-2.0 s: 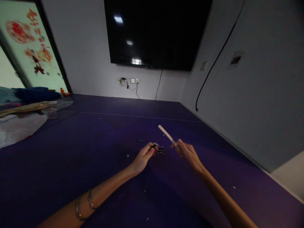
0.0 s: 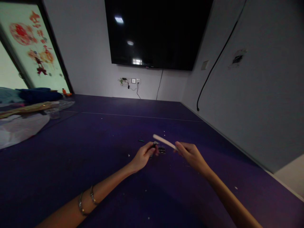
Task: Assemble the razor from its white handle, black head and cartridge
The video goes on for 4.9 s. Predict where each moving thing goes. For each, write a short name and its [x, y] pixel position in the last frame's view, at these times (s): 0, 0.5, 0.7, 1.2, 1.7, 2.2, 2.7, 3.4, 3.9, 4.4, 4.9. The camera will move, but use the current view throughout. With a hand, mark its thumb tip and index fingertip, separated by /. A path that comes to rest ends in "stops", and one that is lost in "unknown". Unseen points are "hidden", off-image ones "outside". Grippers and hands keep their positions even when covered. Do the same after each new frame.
black and silver razor handle: [154, 146] [152, 144] [151, 143] [151, 144] [152, 143] [151, 144] [149, 143] [147, 150] [149, 152] stops
white toothbrush: [170, 144] [159, 153] [155, 162] [158, 159] [159, 158] [159, 159] [162, 150] [162, 142] [160, 144] stops
left hand: [156, 148]/[158, 151] [155, 146]/[155, 149] [154, 145]/[154, 149] [155, 146]/[155, 149] [155, 146]/[155, 148] [155, 146]/[155, 148] [153, 144]/[153, 147] [151, 151]/[151, 152] [152, 152]/[152, 154] stops
right hand: [175, 145]/[176, 155] [161, 161]/[156, 166] [159, 168]/[153, 173] [160, 168]/[154, 174] [161, 166]/[157, 172] [161, 166]/[156, 172] [164, 160]/[158, 161] [165, 143]/[166, 149] [164, 144]/[165, 151] stops

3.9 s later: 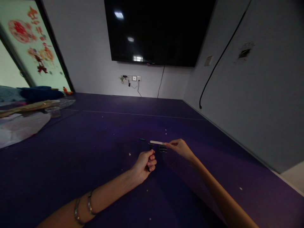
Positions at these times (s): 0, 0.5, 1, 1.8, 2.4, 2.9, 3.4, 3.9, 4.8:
black and silver razor handle: [151, 151] [151, 152] [151, 152] [150, 150] [148, 140] [147, 139] [148, 139] [150, 143] [150, 144]
white toothbrush: [162, 143] [162, 144] [162, 144] [165, 141] [178, 139] [159, 160] stops
left hand: [153, 151]/[153, 153] [154, 151]/[154, 154] [155, 151]/[154, 154] [155, 150]/[154, 152] [153, 140]/[152, 143] [153, 139]/[151, 142] [153, 140]/[152, 142] [155, 143]/[155, 143] [154, 144]/[154, 144]
right hand: [166, 143]/[167, 149] [165, 144]/[166, 148] [165, 144]/[165, 149] [168, 142]/[169, 147] [175, 136]/[173, 143] [159, 156]/[160, 160] [156, 155]/[160, 160] [166, 147]/[162, 146] [166, 145]/[162, 146]

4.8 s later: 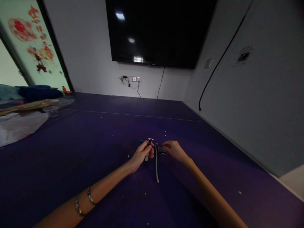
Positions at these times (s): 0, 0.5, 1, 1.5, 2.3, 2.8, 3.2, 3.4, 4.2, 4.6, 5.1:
black and silver razor handle: [149, 146] [149, 147] [155, 152] [156, 153] [156, 155] [157, 155] [154, 152] [149, 145] [148, 150] [149, 153] [148, 156]
dark razor cartridge: [161, 147] [160, 144] [158, 140] [156, 142] [156, 143] [156, 143] [153, 139] [147, 134] [145, 135] [150, 142] [150, 145]
left hand: [153, 146]/[153, 146] [152, 146]/[154, 146] [158, 153]/[157, 151] [159, 155]/[157, 152] [160, 157]/[158, 153] [160, 156]/[158, 153] [158, 151]/[157, 149] [154, 145]/[151, 144] [152, 143]/[150, 143] [137, 132]/[141, 139] [136, 132]/[140, 139]
right hand: [165, 147]/[161, 148] [165, 146]/[159, 145] [164, 143]/[159, 141] [163, 144]/[156, 143] [163, 145]/[156, 145] [163, 145]/[156, 144] [162, 143]/[157, 138] [158, 148]/[157, 150] [149, 154]/[150, 156] [151, 156]/[154, 163] [150, 161]/[152, 166]

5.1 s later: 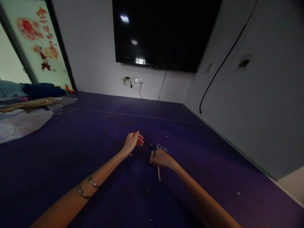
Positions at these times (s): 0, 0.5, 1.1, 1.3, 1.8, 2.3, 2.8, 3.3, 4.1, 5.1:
dark razor cartridge: [144, 140] [144, 140] [144, 140] [147, 138] [160, 145] [161, 148] [165, 147] [165, 147] stops
left hand: [139, 131]/[143, 139] [140, 139]/[141, 140] [142, 140]/[143, 141] [144, 139]/[145, 139] [157, 147]/[158, 149] [158, 147]/[159, 150] [162, 154]/[164, 148] [161, 153]/[164, 150] stops
right hand: [152, 160]/[154, 165] [159, 156]/[163, 162] [168, 152]/[169, 158] [169, 147]/[166, 148] [164, 148]/[160, 145] [164, 149]/[160, 148] [168, 149]/[165, 149] [167, 149]/[164, 149] stops

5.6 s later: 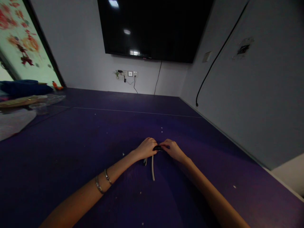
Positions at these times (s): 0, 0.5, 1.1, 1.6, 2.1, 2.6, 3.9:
black and silver razor handle: [145, 161] [145, 161] [145, 161] [145, 161] [146, 155] [149, 147] [203, 158]
dark razor cartridge: hidden hidden hidden [146, 143] [146, 143] [149, 134] [194, 146]
left hand: [157, 151]/[159, 148] [157, 150]/[158, 149] [157, 148]/[159, 144] [147, 155]/[143, 155] [148, 157]/[143, 160] [149, 151]/[146, 153] [155, 156]/[150, 159]
right hand: [163, 146]/[158, 146] [162, 149]/[160, 143] [162, 146]/[161, 142] [166, 143]/[163, 140] [165, 144]/[161, 142] [156, 144]/[156, 138] [200, 154]/[199, 155]

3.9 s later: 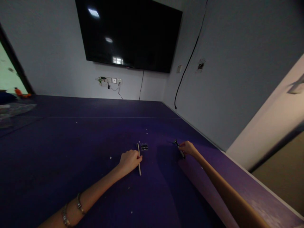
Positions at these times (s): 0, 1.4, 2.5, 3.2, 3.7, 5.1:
white toothbrush: [139, 158] [152, 156] [187, 152] [185, 152] stops
clear plastic cartridge tray: [144, 147] [144, 147] [144, 147] [149, 149] [161, 154] [190, 148]
left hand: [141, 156]/[137, 160] [153, 158]/[150, 159] [143, 150]/[144, 144] [147, 153]/[149, 145] [157, 159]/[159, 147] [139, 152]/[141, 146]
right hand: [180, 149]/[179, 150] [151, 147]/[151, 144] [183, 146]/[183, 148] [168, 149]/[165, 141] [163, 159]/[159, 149] [193, 150]/[187, 143]

